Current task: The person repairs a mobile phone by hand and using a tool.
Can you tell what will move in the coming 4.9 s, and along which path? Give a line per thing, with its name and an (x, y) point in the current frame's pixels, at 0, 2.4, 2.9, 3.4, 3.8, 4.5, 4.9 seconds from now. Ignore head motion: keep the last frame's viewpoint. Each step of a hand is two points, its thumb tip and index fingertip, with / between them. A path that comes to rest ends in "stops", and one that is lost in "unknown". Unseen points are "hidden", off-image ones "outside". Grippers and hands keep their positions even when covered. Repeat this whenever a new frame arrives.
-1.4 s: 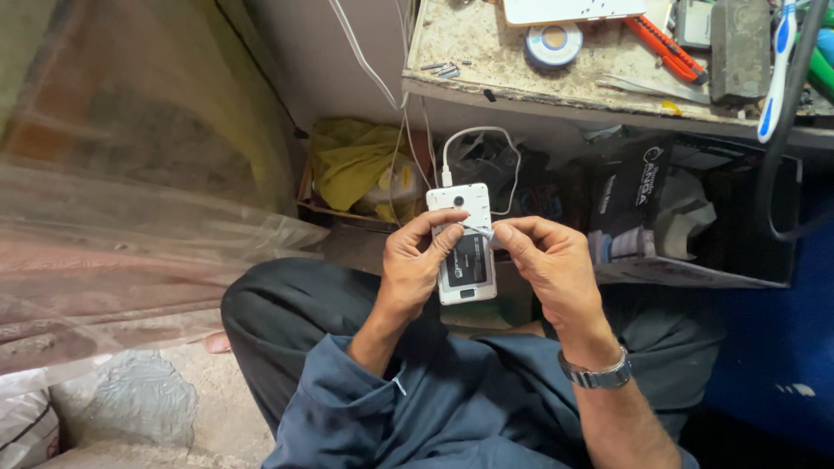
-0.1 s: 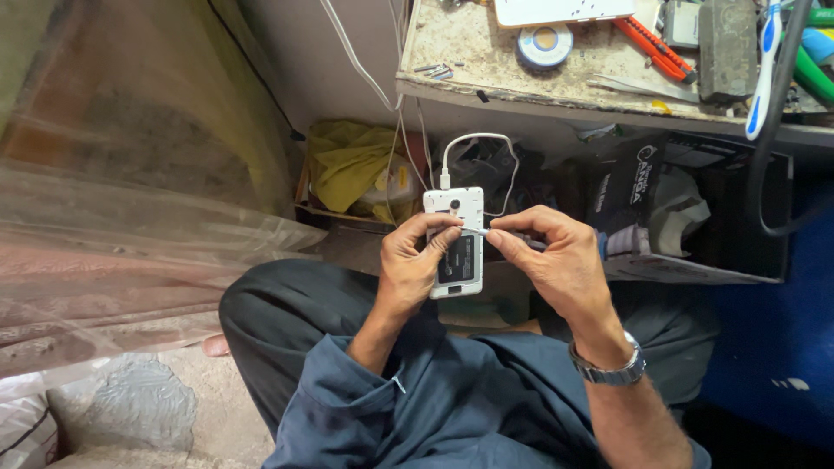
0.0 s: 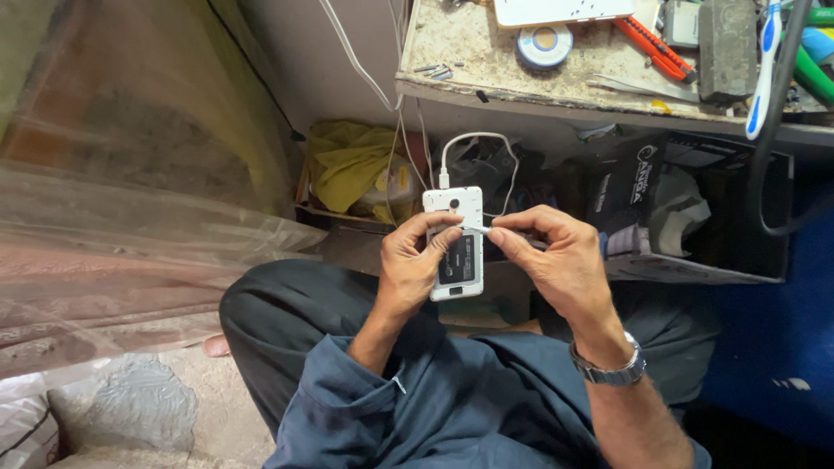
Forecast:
white mobile phone with exposed battery: (455, 244) (461, 164) (452, 205) (457, 219) (453, 217) (451, 208) (453, 208)
small grey screwdriver: (511, 236) hidden (487, 198) (487, 210) (474, 203) (495, 200) (497, 198)
white charging cable: (490, 134) (490, 134) (483, 110) (515, 121) (515, 115) (503, 106) (502, 108)
left hand: (459, 233)/(459, 219) (459, 187)/(464, 166) (447, 213)/(457, 186) (456, 215)/(458, 194) (452, 209)/(452, 189) stops

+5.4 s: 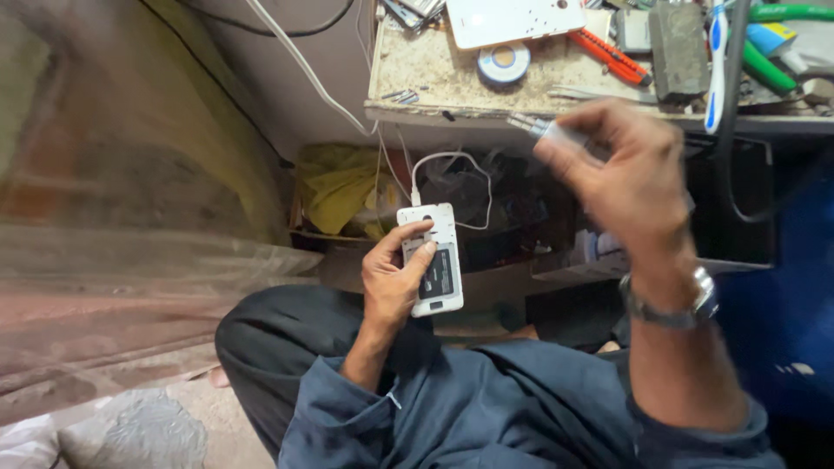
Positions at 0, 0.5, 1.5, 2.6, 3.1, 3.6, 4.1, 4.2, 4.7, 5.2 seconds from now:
white mobile phone with exposed battery: (433, 259) (436, 260) (444, 252) (442, 253) (441, 253) (443, 248) (443, 248) (443, 248) (438, 231) (438, 225)
small grey screwdriver: (563, 138) (578, 7) (474, 242) (487, 240) (495, 232) (472, 227) (470, 227) (470, 227) (468, 231) (459, 226)
white charging cable: (459, 154) (465, 155) (462, 143) (465, 147) (465, 147) (468, 153) (470, 154) (470, 154) (472, 158) (474, 161)
right hand: (547, 144)/(563, 127) (555, 16)/(571, 2) (485, 237)/(475, 236) (471, 247)/(473, 229) (475, 237)/(478, 220) (450, 229)/(456, 207) (449, 229)/(455, 206) (449, 229)/(455, 206) (450, 234)/(463, 213) (452, 228)/(459, 212)

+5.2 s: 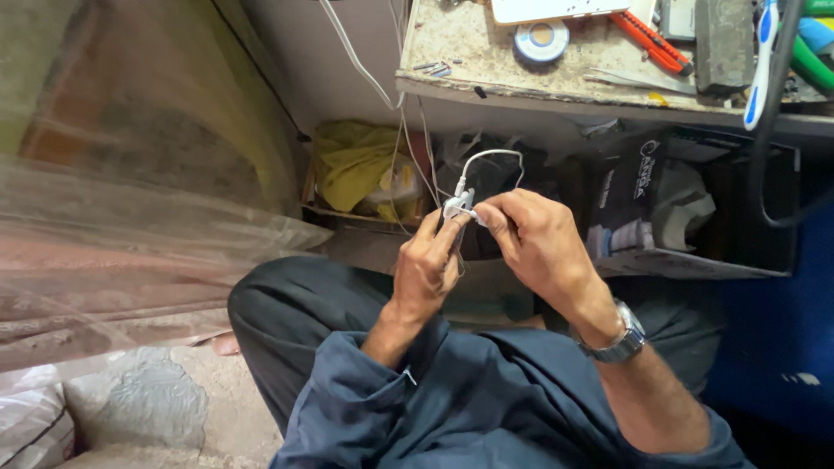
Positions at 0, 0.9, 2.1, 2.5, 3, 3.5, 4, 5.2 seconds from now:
white mobile phone with exposed battery: (459, 215) (457, 213) (459, 233) (452, 246) (456, 240) stops
small grey screwdriver: (482, 216) (478, 215) (510, 198) (646, 8) (614, 89) (509, 234) (508, 234) (530, 207)
white charging cable: (502, 151) (502, 149) (495, 148) (484, 140) (483, 131) (490, 134) stops
left hand: (452, 244)/(466, 211) (451, 244)/(463, 210) (454, 241)/(460, 215) (451, 232)/(455, 217) (453, 229)/(457, 214) (456, 228)/(464, 216) (453, 224)/(464, 218) (460, 229)/(466, 213)
right hand: (475, 218)/(483, 202) (477, 222)/(484, 206) (510, 199)/(525, 184) (623, 15)/outside (602, 94)/(611, 70) (496, 248)/(498, 219) (496, 248)/(499, 222) (514, 207)/(517, 188)

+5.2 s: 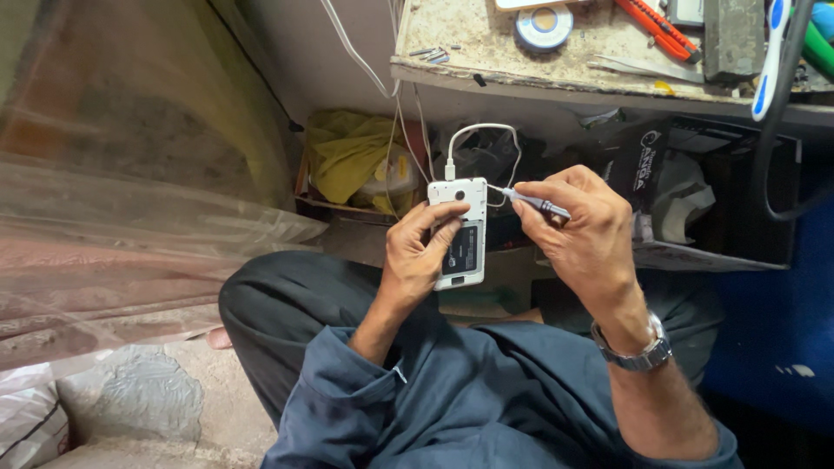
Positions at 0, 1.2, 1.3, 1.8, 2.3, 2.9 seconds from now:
small grey screwdriver: (532, 202) (515, 191) (519, 190) stops
left hand: (459, 224)/(466, 208) (457, 220)/(458, 199) (458, 218)/(444, 184) (455, 221)/(408, 160) stops
right hand: (516, 202)/(519, 182) (500, 186)/(517, 185) stops

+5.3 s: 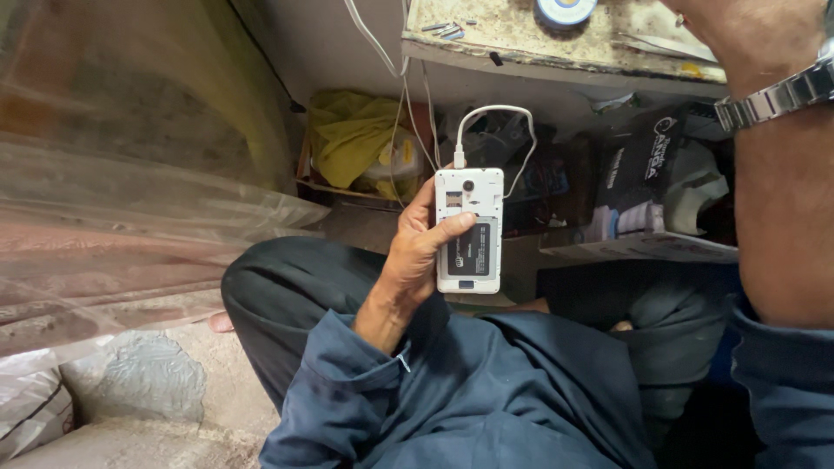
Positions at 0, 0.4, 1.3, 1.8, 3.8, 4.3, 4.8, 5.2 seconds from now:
white mobile phone with exposed battery: (469, 231) (461, 231) (457, 231) (451, 223) (455, 228) (455, 232) (455, 231) (452, 223)
small grey screwdriver: hidden (664, 24) (492, 190) (492, 194) (512, 163) (573, 101) (636, 37) (483, 218)
white charging cable: (508, 108) (490, 108) (491, 110) (493, 118) (490, 113) (488, 113) (489, 110) (483, 103)

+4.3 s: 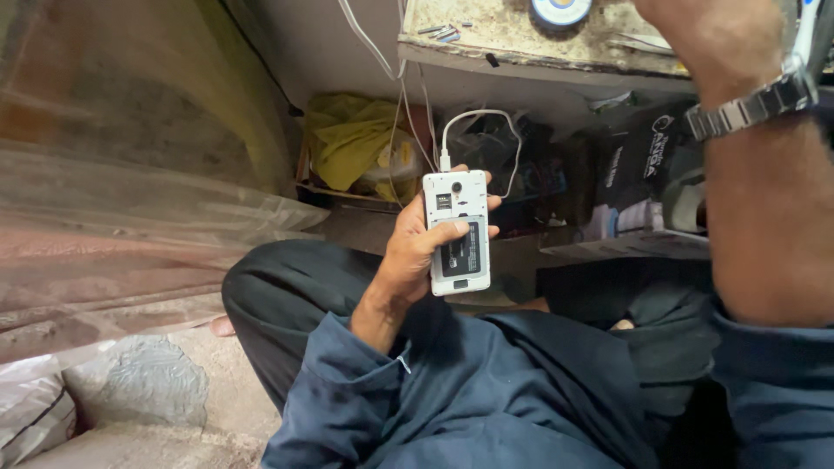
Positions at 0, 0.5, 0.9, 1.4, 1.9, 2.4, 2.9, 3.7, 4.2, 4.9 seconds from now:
white mobile phone with exposed battery: (457, 232) (457, 231) (454, 223) (454, 222) (451, 221) (453, 222) (448, 222) stops
small grey screwdriver: (577, 98) (641, 31) (486, 218) (480, 216) (477, 218) (480, 216) (474, 221) (475, 218) (476, 219) (503, 195)
left hand: (464, 225)/(466, 169) (465, 224)/(465, 166) (462, 223)/(459, 160) (459, 224)/(457, 159) (463, 222)/(455, 161) (461, 223)/(457, 159) (462, 221)/(457, 168) (450, 221)/(449, 175) (453, 222)/(449, 174) (457, 223)/(450, 164)

